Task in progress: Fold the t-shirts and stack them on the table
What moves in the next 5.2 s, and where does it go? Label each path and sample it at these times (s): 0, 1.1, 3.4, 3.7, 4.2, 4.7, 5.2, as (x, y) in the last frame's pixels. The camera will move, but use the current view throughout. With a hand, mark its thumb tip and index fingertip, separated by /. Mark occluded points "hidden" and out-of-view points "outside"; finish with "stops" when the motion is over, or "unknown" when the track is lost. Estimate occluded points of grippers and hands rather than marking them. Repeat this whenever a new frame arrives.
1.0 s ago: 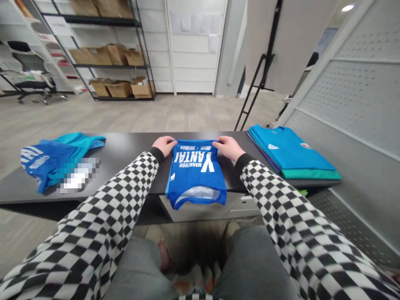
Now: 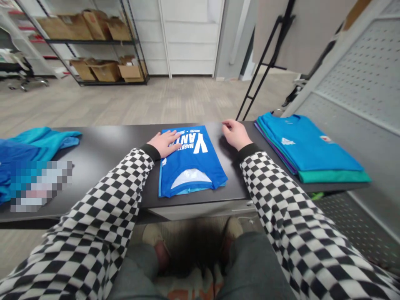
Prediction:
blue Yantai Marathon t-shirt: (189, 159) (168, 162) (254, 153) (254, 154) (247, 170) outside (371, 97)
blue marathon t-shirt with patterned sleeve: (17, 163) (17, 163) hidden hidden hidden (250, 115) (254, 112)
left hand: (180, 145)/(181, 135) (199, 164)/(187, 150) (256, 149)/(253, 137) (240, 198)/(245, 183) (230, 202)/(239, 203) (389, 263)/(338, 234) outside
right hand: (224, 127)/(221, 124) (243, 155)/(237, 151) unknown

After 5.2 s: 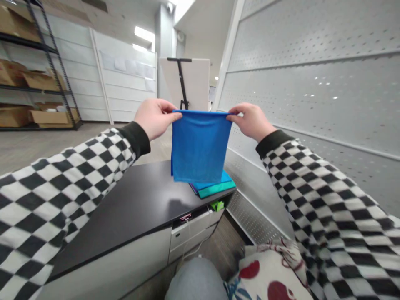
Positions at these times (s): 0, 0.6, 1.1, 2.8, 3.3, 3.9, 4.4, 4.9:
blue Yantai Marathon t-shirt: (199, 146) (206, 169) stops
blue marathon t-shirt with patterned sleeve: (164, 154) (58, 50) hidden outside outside outside (76, 205) (71, 223)
left hand: (185, 116)/(179, 118) (203, 185)/(203, 187) (174, 199)/(180, 197) unknown
right hand: (227, 116)/(228, 118) (230, 178)/(226, 178) (220, 189)/(214, 180) outside outside outside outside (69, 299)/outside

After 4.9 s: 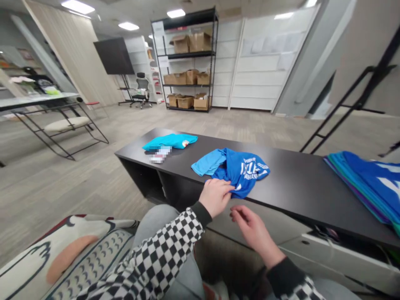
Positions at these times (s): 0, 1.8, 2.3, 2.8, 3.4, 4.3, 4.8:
blue marathon t-shirt with patterned sleeve: (234, 168) (236, 202) (240, 204) (298, 150) (235, 200) (244, 186) (240, 184)
left hand: (231, 193)/(237, 188) (187, 189)/(196, 195) (168, 150)/(169, 154) unknown
right hand: (231, 211)/(229, 215) (264, 222)/(259, 231) (388, 228)/(391, 233) unknown

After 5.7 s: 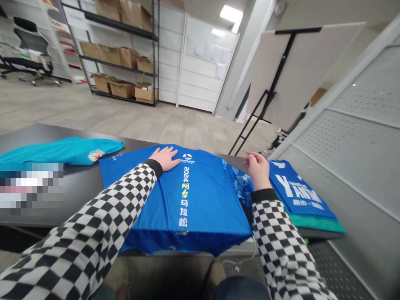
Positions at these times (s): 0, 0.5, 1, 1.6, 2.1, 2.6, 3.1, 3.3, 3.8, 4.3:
blue marathon t-shirt with patterned sleeve: (184, 198) (182, 196) (182, 195) (180, 203) (177, 198) (172, 195) (176, 188) (168, 187) (165, 184) (167, 181)
left hand: (181, 159)/(177, 150) (181, 162)/(176, 162) outside (93, 292)/(96, 275) (184, 221)/(180, 213) (213, 215)/(210, 202) (237, 187)/(234, 180) (232, 181)/(229, 171) (230, 178)/(227, 169) (244, 186)/(239, 172)
right hand: (249, 155)/(246, 153) (239, 172)/(234, 172) (258, 170)/(252, 167) (264, 184)/(256, 180) (253, 184)/(247, 179) (248, 194)/(243, 189) (240, 193)/(237, 189) (241, 188)/(237, 182) (239, 190)/(242, 183) (258, 187)/(258, 182)

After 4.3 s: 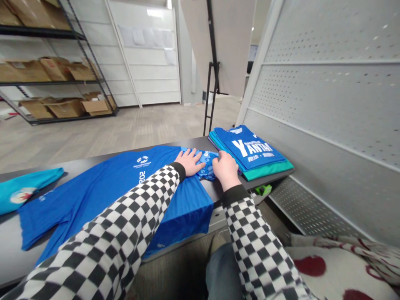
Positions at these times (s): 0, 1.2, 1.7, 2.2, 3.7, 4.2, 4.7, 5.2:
blue marathon t-shirt with patterned sleeve: (125, 187) hidden (128, 210) (108, 222) hidden (126, 200) (120, 207) (119, 208)
left hand: (205, 162)/(201, 151) (60, 270)/(81, 250) (82, 268)/(101, 239) (83, 271)/(97, 239) (115, 213)/(115, 213) (137, 225)/(141, 206) (161, 244)/(165, 236) (152, 238)/(152, 256)

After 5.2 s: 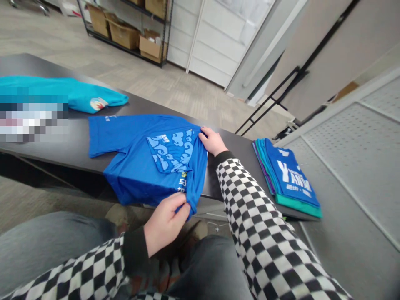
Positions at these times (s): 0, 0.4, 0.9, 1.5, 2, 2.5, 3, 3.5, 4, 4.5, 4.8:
blue marathon t-shirt with patterned sleeve: (162, 160) (164, 166) (163, 165) (165, 167) (171, 165) (169, 167) (169, 167) (168, 167) (169, 167) (164, 165) (166, 163)
left hand: (191, 202)/(187, 215) (198, 203)/(189, 211) (180, 201)/(175, 210) (176, 212)/(170, 224) (160, 147)/(159, 144) (160, 147)/(165, 139) (160, 151)/(161, 144) (160, 152)/(162, 142) (160, 151)/(161, 140) (158, 137)/(158, 126) (157, 136)/(153, 125)
right hand: (199, 133)/(198, 128) (200, 134)/(199, 128) (200, 134)/(199, 128) (200, 134)/(199, 128) (208, 132)/(207, 127) (209, 128)/(208, 128) (208, 132)/(208, 133) (208, 133)/(206, 131) (210, 135)/(207, 131) (210, 135)/(206, 128) (207, 134)/(205, 128)

